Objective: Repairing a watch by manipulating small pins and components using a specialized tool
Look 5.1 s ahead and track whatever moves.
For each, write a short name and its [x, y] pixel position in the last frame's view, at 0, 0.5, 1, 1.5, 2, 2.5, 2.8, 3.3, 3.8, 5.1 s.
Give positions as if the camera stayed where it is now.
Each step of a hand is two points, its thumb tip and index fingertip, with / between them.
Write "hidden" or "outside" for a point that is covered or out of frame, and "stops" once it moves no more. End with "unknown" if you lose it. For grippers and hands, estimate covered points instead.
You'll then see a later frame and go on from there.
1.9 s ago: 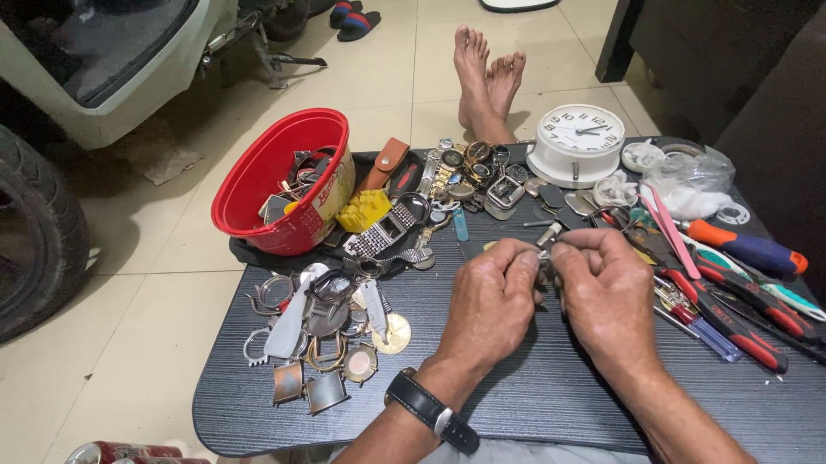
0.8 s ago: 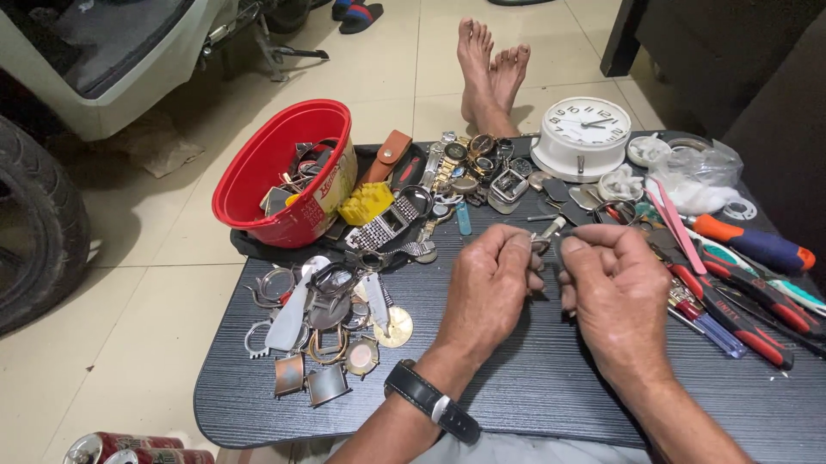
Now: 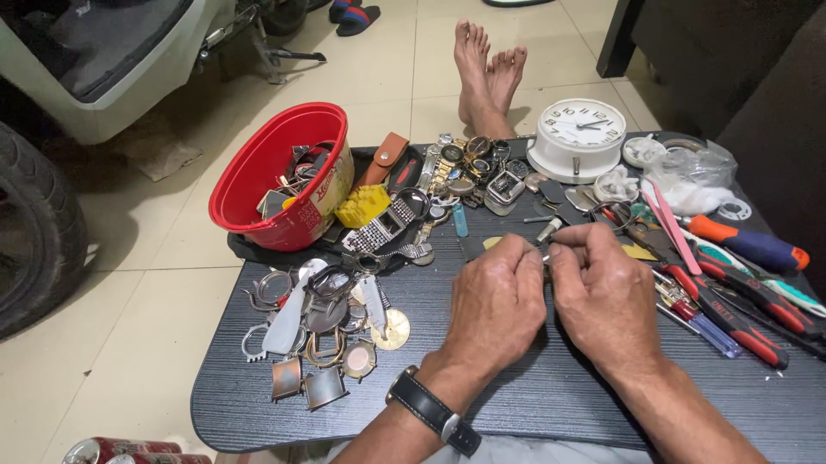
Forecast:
left hand: [528, 256]/[536, 270] [530, 257]/[528, 271] [520, 249]/[527, 262] [529, 247]/[534, 260] [532, 256]/[541, 270] [528, 258]/[536, 270] [524, 254]/[534, 263] [543, 271]/[552, 266] [546, 275]/[546, 275] [540, 265]/[540, 273]
right hand: [561, 254]/[557, 243] [560, 264]/[561, 255] [563, 275]/[562, 259] [565, 250]/[564, 239] [566, 253]/[567, 242] [560, 262]/[562, 255] [562, 255]/[562, 248] [577, 248]/[582, 239] [574, 258]/[574, 250] [570, 267]/[572, 258]

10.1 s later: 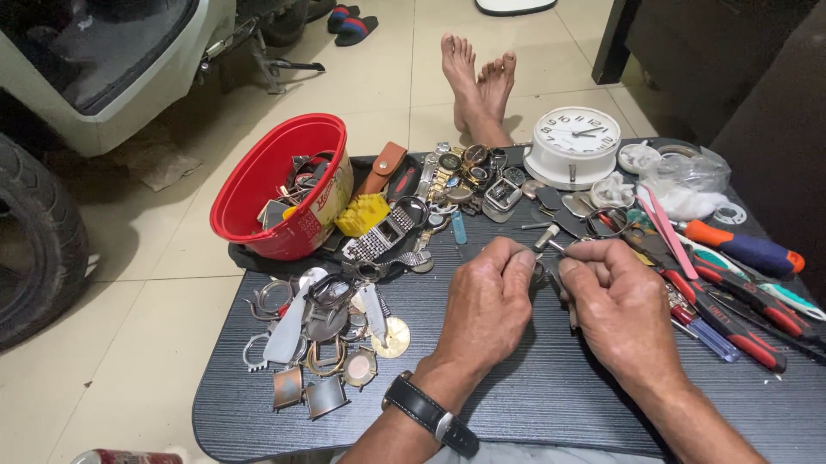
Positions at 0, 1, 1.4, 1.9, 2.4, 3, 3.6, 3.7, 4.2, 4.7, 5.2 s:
left hand: [525, 261]/[530, 269] [527, 262]/[536, 269] [533, 265]/[542, 274] [535, 268]/[536, 277] [525, 261]/[526, 269] [528, 264]/[529, 272] [536, 253]/[533, 265] [531, 254]/[539, 265] [533, 264]/[545, 276] [525, 261]/[527, 273] [538, 272]/[535, 269]
right hand: [569, 271]/[567, 260] [561, 275]/[557, 261] [563, 268]/[558, 255] [565, 262]/[561, 258] [562, 276]/[557, 266] [561, 275]/[560, 268] [563, 261]/[560, 247] [565, 257]/[561, 246] [560, 251]/[563, 239] [563, 257]/[570, 246] [564, 272]/[565, 263]

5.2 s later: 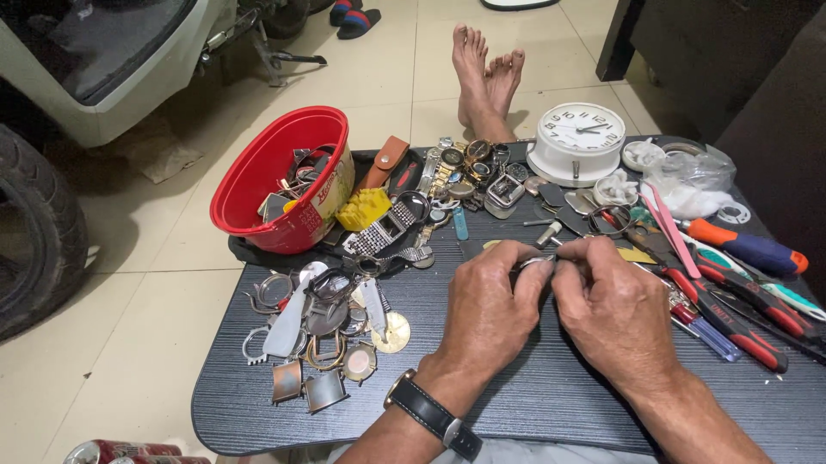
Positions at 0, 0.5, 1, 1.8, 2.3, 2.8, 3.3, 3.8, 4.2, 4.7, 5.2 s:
left hand: [541, 269]/[538, 266] [540, 266]/[537, 277] [534, 260]/[534, 272] [536, 261]/[541, 270] [537, 262]/[542, 270] [536, 263]/[541, 270] [537, 266]/[533, 280] [528, 258]/[529, 270] [537, 262]/[543, 272] [533, 262]/[532, 273] [529, 257]/[529, 267]
right hand: [567, 269]/[568, 260] [565, 268]/[568, 258] [562, 272]/[560, 267] [564, 274]/[556, 259] [565, 269]/[557, 255] [565, 267]/[555, 254] [560, 269]/[560, 256] [561, 271]/[555, 261] [564, 270]/[552, 251] [561, 271]/[558, 258] [564, 277]/[557, 268]

